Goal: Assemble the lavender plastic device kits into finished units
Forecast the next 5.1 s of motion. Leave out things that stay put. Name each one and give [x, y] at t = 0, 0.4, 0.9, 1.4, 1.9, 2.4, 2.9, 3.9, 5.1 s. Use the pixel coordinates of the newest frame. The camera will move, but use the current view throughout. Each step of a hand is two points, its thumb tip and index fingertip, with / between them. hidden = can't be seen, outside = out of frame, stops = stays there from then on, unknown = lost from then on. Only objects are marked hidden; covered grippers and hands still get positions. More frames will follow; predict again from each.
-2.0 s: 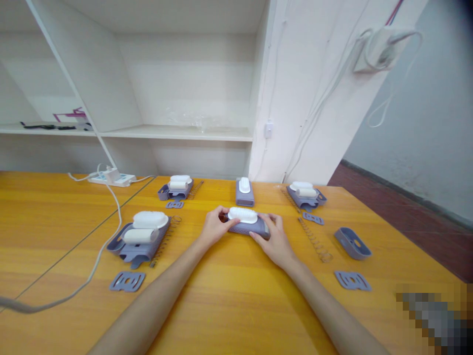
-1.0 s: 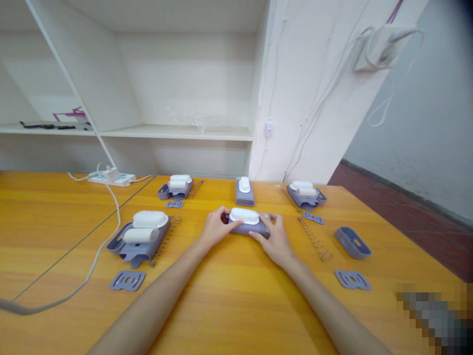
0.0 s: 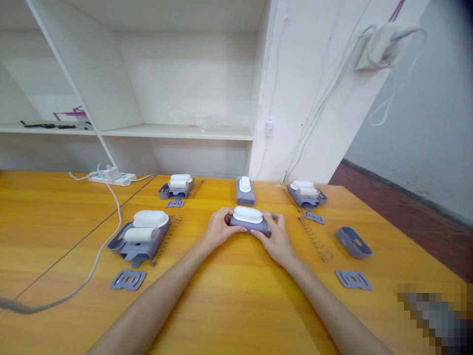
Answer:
lavender device body with white oval top: [248, 221] [249, 221] [249, 220] [248, 221] [248, 221] [244, 225] [246, 235] [248, 236] [233, 217]
long metal coil spring: [316, 240] [316, 240] [316, 240] [316, 240] [316, 240] [316, 240] [316, 240] [308, 238] [277, 220]
left hand: [244, 228]/[235, 217] [244, 227]/[236, 216] [247, 230]/[238, 212] [247, 228]/[236, 213] [248, 227]/[237, 213] [230, 205]/[233, 213] [235, 211]/[237, 217] [248, 247]/[262, 228] [240, 229]/[250, 225]
right hand: [255, 230]/[261, 213] [256, 230]/[261, 210] [254, 230]/[262, 213] [254, 232]/[262, 213] [254, 230]/[263, 211] [258, 236]/[260, 212] [262, 229]/[262, 211] [274, 226]/[277, 216] [276, 228]/[274, 219]

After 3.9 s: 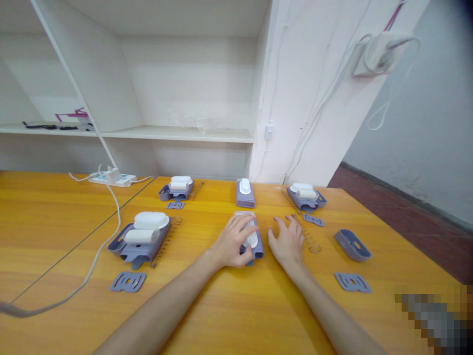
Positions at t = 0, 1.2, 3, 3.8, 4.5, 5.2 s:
lavender device body with white oval top: [248, 238] [233, 219] stops
long metal coil spring: [307, 240] [276, 222] hidden [271, 218] [262, 220] [275, 219]
lavender slotted plate: [353, 283] [353, 283] hidden [260, 233] stops
left hand: [248, 248]/[262, 230] [240, 231]/[249, 227] [240, 231]/[247, 227] [239, 229]/[248, 228] [239, 229]/[247, 227] [243, 231]/[249, 225]

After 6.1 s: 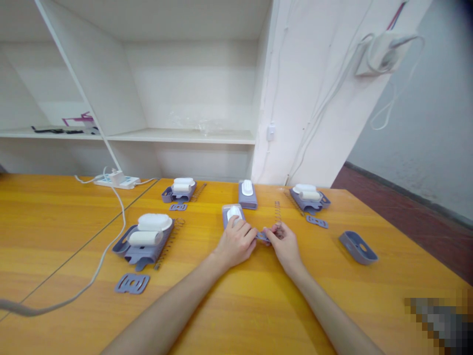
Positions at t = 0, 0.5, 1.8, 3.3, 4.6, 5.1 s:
lavender device body with white oval top: [234, 218] [229, 217] [242, 212] stops
long metal coil spring: [278, 218] [285, 216] [295, 224] [290, 235] [281, 242] [281, 244]
lavender slotted plate: [262, 238] [262, 233] [267, 229] [251, 226] [252, 236] [252, 233]
left hand: [255, 238]/[257, 235] [252, 235]/[252, 222] [254, 245]/[261, 231] [251, 228]/[248, 225] [255, 227]/[256, 222] [252, 224]/[252, 219]
right hand: [264, 228]/[273, 232] [268, 227]/[276, 231] [276, 224]/[283, 229] [264, 230]/[266, 235] [258, 235]/[259, 227] [258, 236]/[260, 226]

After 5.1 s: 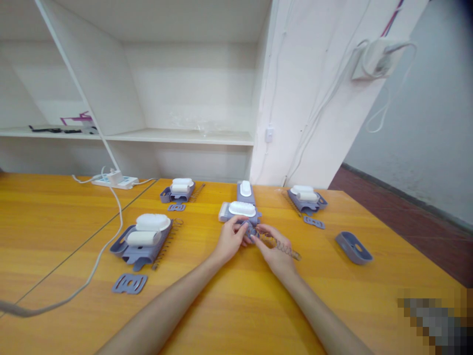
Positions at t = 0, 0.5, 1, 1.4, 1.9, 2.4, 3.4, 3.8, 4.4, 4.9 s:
long metal coil spring: [278, 245] [277, 241] [277, 239] [274, 236] [274, 235] [274, 239] [275, 238] [275, 238] [274, 236] [275, 234]
left hand: [250, 224]/[250, 220] [254, 228]/[252, 219] [255, 232]/[252, 219] stops

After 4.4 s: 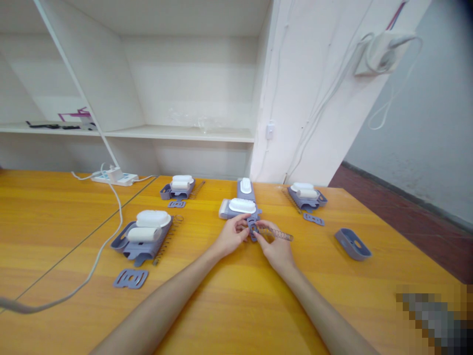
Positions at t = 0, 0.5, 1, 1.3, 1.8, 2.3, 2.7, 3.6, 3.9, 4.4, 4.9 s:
long metal coil spring: [274, 233] [275, 230] [275, 230] [272, 229] [272, 233] [274, 234] [273, 235] [269, 228] [255, 227] [252, 230] [254, 231]

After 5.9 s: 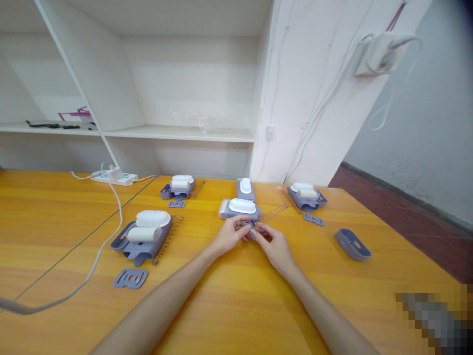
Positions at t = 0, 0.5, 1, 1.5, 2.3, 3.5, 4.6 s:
long metal coil spring: [270, 215] [258, 215] [270, 229] [290, 216] [308, 221] [293, 246] [277, 230]
lavender slotted plate: [249, 228] [251, 235] [249, 237] [278, 208] [296, 213] [310, 265] [293, 221]
lavender oval end cap: [353, 245] [353, 245] [353, 245] [353, 245] [341, 243] [262, 239] [262, 240]
left hand: [253, 227]/[254, 220] [249, 229]/[249, 224] [250, 231]/[250, 228] [250, 222]/[251, 221] [251, 224]/[251, 222] [262, 249]/[264, 235] [263, 253]/[262, 227]
right hand: [254, 231]/[253, 224] [270, 228]/[262, 215] [271, 225]/[263, 215] [294, 219]/[293, 212] [307, 223]/[309, 221] [271, 225]/[274, 222] [261, 230]/[268, 235]

